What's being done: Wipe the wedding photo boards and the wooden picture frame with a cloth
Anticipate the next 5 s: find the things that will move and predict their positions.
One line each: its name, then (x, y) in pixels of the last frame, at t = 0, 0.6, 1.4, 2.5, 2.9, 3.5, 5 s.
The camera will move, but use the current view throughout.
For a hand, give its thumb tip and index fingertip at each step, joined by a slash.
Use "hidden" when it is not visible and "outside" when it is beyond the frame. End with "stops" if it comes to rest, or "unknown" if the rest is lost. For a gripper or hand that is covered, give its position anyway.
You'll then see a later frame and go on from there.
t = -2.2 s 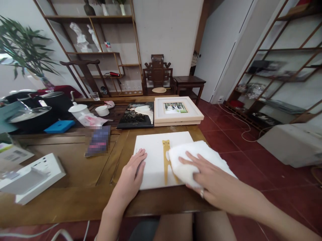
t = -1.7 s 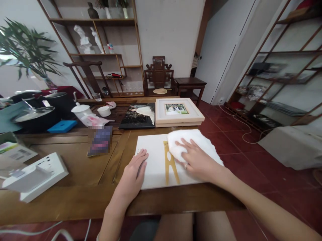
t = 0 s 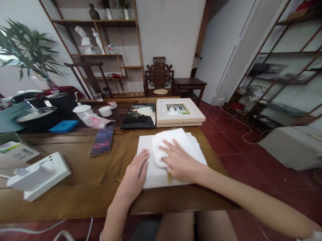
white fluffy cloth: (177, 149) (175, 140) (176, 145) (165, 126) (170, 135) (188, 135) (203, 166)
right hand: (167, 168)/(162, 164) (169, 153)/(162, 152) (163, 156)/(161, 153) (169, 137)/(160, 139) (169, 144)/(163, 146) (191, 148)/(192, 149) (212, 186)/(202, 195)

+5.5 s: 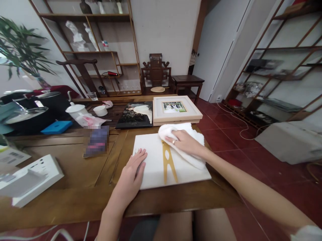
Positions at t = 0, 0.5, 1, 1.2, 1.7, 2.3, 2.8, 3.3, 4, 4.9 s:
white fluffy cloth: (182, 141) (182, 171) (174, 137) (179, 152) (172, 138) (175, 170) (162, 148) (177, 142) (177, 133) (192, 145)
left hand: (146, 164)/(149, 154) (145, 165)/(148, 155) (145, 164)/(149, 155) (145, 164)/(149, 154) (145, 164)/(148, 154) (144, 164)/(149, 155) (136, 162)/(135, 143) (145, 164)/(148, 152) stops
right hand: (167, 138)/(170, 144) (176, 204)/(171, 202) (164, 151)/(159, 151) (170, 175)/(166, 175) (157, 145)/(157, 146) (166, 202)/(163, 197) (149, 165)/(146, 161) (189, 150)/(177, 152) (182, 144)/(173, 145) (191, 163)/(182, 161)

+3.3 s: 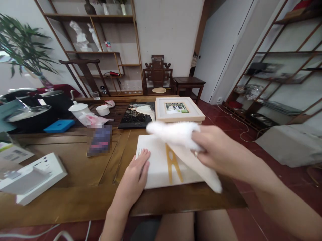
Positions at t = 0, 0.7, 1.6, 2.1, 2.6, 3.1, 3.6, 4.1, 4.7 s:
white fluffy cloth: (182, 142) (180, 134) (195, 146) (192, 142) (200, 163) (185, 136) (188, 174) (177, 141) (175, 147)
right hand: (194, 150)/(182, 152) (185, 144)/(176, 145) (193, 163)/(185, 162) (190, 160)/(188, 161) (202, 184)/(193, 184) (172, 143)/(172, 146) (178, 206)/(174, 201) (169, 156)/(162, 154) (165, 163)/(161, 162)

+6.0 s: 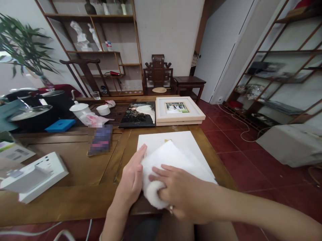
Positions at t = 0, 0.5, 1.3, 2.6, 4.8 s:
white fluffy cloth: (174, 171) (162, 120) (193, 145) (171, 143) (214, 138)
white wedding photo board: (173, 158) (173, 158) (173, 158) (173, 158) (168, 146)
left hand: (141, 165)/(147, 148) (148, 162)/(151, 154) (149, 162)/(151, 155) (133, 157)/(139, 153) (140, 153)/(144, 148)
right hand: (162, 205)/(162, 198) (164, 136)/(155, 140) (207, 160)/(201, 162) (158, 159)/(155, 157) (212, 158)/(206, 147)

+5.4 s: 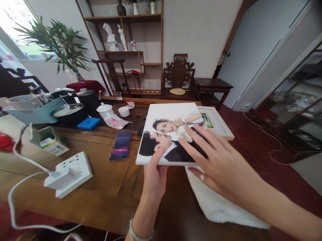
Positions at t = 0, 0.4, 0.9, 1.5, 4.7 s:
white fluffy cloth: (221, 195) (221, 195) (221, 195) (221, 195) (217, 177)
white wedding photo board: (174, 134) (163, 107) (159, 103) (154, 102) (158, 121)
dark wedding photo board: (142, 125) (142, 125) (158, 123) (153, 130) (171, 193)
left hand: (164, 146)/(162, 137) (169, 130)/(166, 124) (154, 132)/(152, 130) (149, 136)/(147, 133) (140, 190)/(138, 180)
right hand: (194, 165)/(181, 146) (187, 117)/(171, 108) (174, 112)/(161, 102) (169, 108)/(155, 99) (230, 194)/(221, 177)

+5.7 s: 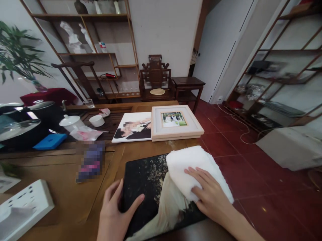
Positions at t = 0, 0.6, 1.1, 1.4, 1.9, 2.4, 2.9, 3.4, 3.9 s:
white fluffy cloth: (196, 173) (198, 173) (195, 164) (193, 161) (202, 202) (193, 171) (190, 159) (195, 198) (193, 175)
dark wedding photo board: (164, 193) (172, 187) (168, 190) stops
left hand: (137, 194)/(125, 180) (138, 189)/(139, 171) (141, 185)/(142, 174) (142, 188)/(142, 172) (143, 188)/(143, 170) (144, 188)/(144, 172) (144, 187)/(144, 172) (146, 187)/(144, 170) (146, 187)/(142, 170)
right hand: (201, 196)/(193, 197) (195, 193)/(188, 194) (198, 180)/(193, 184) (189, 175)/(187, 176) (209, 233)/(203, 237) (197, 192)/(188, 194) (189, 173)/(183, 172) (203, 229)/(197, 234) (196, 199)/(188, 199)

